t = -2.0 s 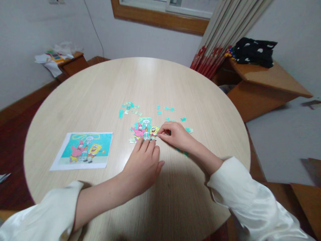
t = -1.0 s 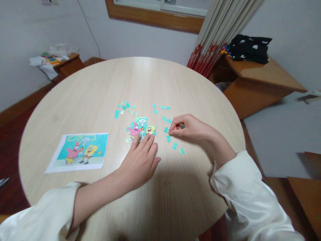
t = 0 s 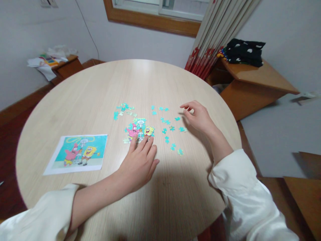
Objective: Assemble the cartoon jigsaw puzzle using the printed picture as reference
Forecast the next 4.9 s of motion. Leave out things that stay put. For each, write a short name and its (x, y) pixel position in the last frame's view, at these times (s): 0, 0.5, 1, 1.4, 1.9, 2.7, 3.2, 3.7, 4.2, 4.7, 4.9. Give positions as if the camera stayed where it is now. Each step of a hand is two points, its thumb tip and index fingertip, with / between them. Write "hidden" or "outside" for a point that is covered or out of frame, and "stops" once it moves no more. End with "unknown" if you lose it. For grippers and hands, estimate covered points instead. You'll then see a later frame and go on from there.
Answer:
right hand: (184, 111)/(179, 110) (183, 119)/(184, 120) (177, 121)/(176, 121) stops

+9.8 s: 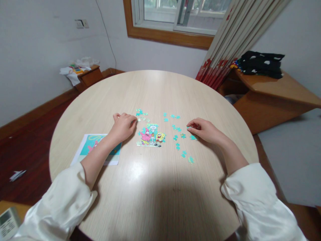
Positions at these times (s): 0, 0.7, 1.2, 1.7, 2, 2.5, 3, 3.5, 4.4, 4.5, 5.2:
left hand: (135, 122)/(138, 123) (135, 122)/(138, 124) (138, 123)/(140, 126) (139, 124)/(142, 127) (139, 125)/(141, 128) (138, 125)/(141, 128) (139, 125)/(142, 129) (139, 125)/(141, 129) (147, 131)/(149, 134) (149, 140)/(158, 142) (150, 148)/(158, 152)
right hand: (188, 129)/(187, 129) (189, 124)/(188, 127) (185, 121)/(179, 122) (180, 126)/(176, 129) (184, 135)/(183, 135) (185, 135)/(184, 138) (184, 136)/(185, 139) (182, 135)/(182, 136) (178, 141)/(178, 140) (178, 140)/(178, 141) (172, 139)/(173, 141)

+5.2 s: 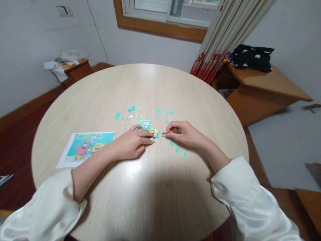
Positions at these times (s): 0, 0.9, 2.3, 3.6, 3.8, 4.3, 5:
teal puzzle piece: hidden hidden (183, 123) (183, 123) (183, 123) (183, 124) (159, 137)
teal puzzle piece: (164, 134) (176, 129) (176, 129) (176, 129) (176, 129) (176, 129) hidden
teal puzzle piece: (186, 133) (186, 133) (187, 133) (191, 124) stops
right hand: (165, 135)/(167, 136) (176, 129)/(178, 130) (186, 136)/(186, 132) (191, 122)/(190, 124) (187, 122)/(187, 122) (183, 125)/(183, 125) (159, 137)/(161, 138)

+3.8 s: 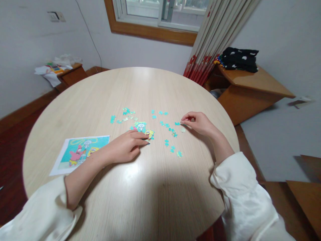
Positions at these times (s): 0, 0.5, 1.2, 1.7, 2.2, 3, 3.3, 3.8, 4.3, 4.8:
teal puzzle piece: (177, 124) (177, 124) (154, 138) (153, 142) stops
right hand: (180, 122)/(181, 123) (177, 125)/(177, 125) (154, 138)/(156, 139) (154, 140)/(152, 143) (155, 140)/(152, 143) (155, 144)/(151, 143) (156, 144)/(152, 144) (156, 143)/(154, 142) (156, 144)/(155, 142) (155, 144)/(154, 145)

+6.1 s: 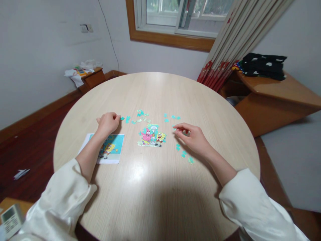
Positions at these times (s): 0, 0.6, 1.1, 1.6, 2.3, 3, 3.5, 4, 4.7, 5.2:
printed cartoon reference picture: (102, 149) (102, 149) (102, 149) (102, 149) (102, 149) (101, 148) (108, 142) stops
teal puzzle piece: hidden (184, 134) (184, 134) (184, 134) (184, 136) (181, 133) (184, 129) (167, 138) (164, 140) (164, 141)
left hand: (119, 116)/(118, 122) (118, 116)/(116, 122) (118, 116)/(115, 122) (117, 114)/(114, 119) (113, 113)/(109, 118) (115, 157)/(114, 143) (128, 146)/(129, 138) (162, 137)/(165, 130) (162, 138)/(166, 138) (165, 139)/(160, 133)
right hand: (175, 131)/(171, 130) (189, 122)/(185, 122) (186, 126)/(183, 126) (188, 131)/(187, 133) (183, 135)/(183, 135) (181, 132)/(181, 133) (181, 128)/(181, 126) (165, 136)/(167, 133) (163, 139)/(165, 136) (164, 142)/(160, 134)

